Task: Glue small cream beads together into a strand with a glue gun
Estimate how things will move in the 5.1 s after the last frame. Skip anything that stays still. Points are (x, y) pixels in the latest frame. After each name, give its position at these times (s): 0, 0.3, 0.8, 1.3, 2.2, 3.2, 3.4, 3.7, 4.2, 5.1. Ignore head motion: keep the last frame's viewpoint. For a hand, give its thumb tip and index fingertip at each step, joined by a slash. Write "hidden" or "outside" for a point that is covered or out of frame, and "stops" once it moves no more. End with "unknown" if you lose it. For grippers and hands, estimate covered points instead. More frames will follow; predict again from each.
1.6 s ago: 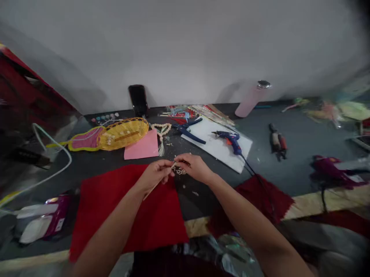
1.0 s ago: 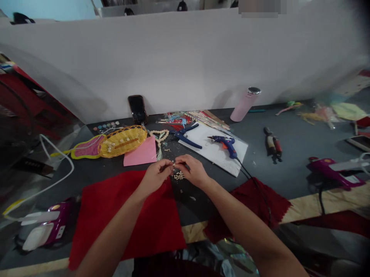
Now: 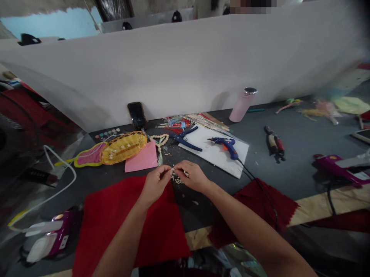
thin wooden stick: (165, 173) (165, 173) (162, 177) (161, 179) (163, 177) (160, 175) (158, 176) stops
blue cutting pliers: (184, 138) (184, 138) (184, 138) (184, 138) (184, 138) (184, 138) (184, 138) (182, 139) (184, 130) (190, 155)
left hand: (172, 171)/(174, 173) (171, 172)/(173, 173) (171, 174)/(172, 175) (171, 177)/(174, 175) (172, 175)/(172, 175) (169, 172)/(168, 174) (170, 172)/(169, 173) (167, 170)/(167, 171) stops
right hand: (177, 171)/(174, 171) (177, 171)/(173, 172) (176, 173)/(173, 175) (177, 174)/(176, 178) (177, 173)/(177, 175) (179, 166)/(176, 166) (180, 163)/(176, 158) (182, 147)/(188, 142) (187, 135)/(189, 133) (189, 165)/(190, 159)

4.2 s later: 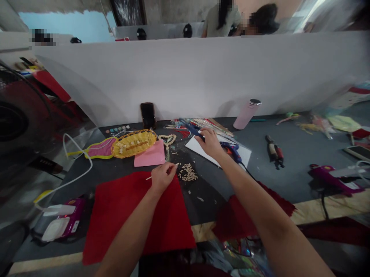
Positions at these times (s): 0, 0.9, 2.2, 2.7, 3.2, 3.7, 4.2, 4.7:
thin wooden stick: (164, 171) (167, 169) (172, 170) (176, 173) (164, 164) (166, 166) stops
blue cutting pliers: (194, 132) (200, 154) (200, 152) (201, 155) (186, 161) (184, 165) stops
left hand: (175, 166)/(175, 167) (175, 166)/(175, 166) (181, 169)/(181, 170) (185, 171)/(185, 173) (170, 161)/(171, 162) (174, 164)/(174, 164) (174, 164)/(174, 167) (174, 165)/(173, 167)
right hand: (196, 136)/(198, 135) (198, 163)/(198, 158) (199, 164)/(194, 164) (198, 171)/(190, 155) (192, 173)/(187, 155) (189, 175)/(185, 159) stops

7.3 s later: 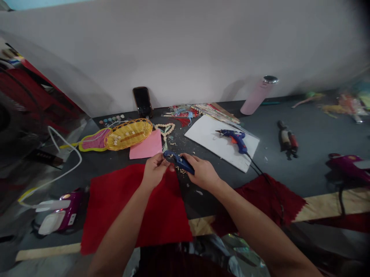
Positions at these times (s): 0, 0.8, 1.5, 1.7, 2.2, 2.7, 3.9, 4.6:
blue cutting pliers: (179, 161) (184, 155) stops

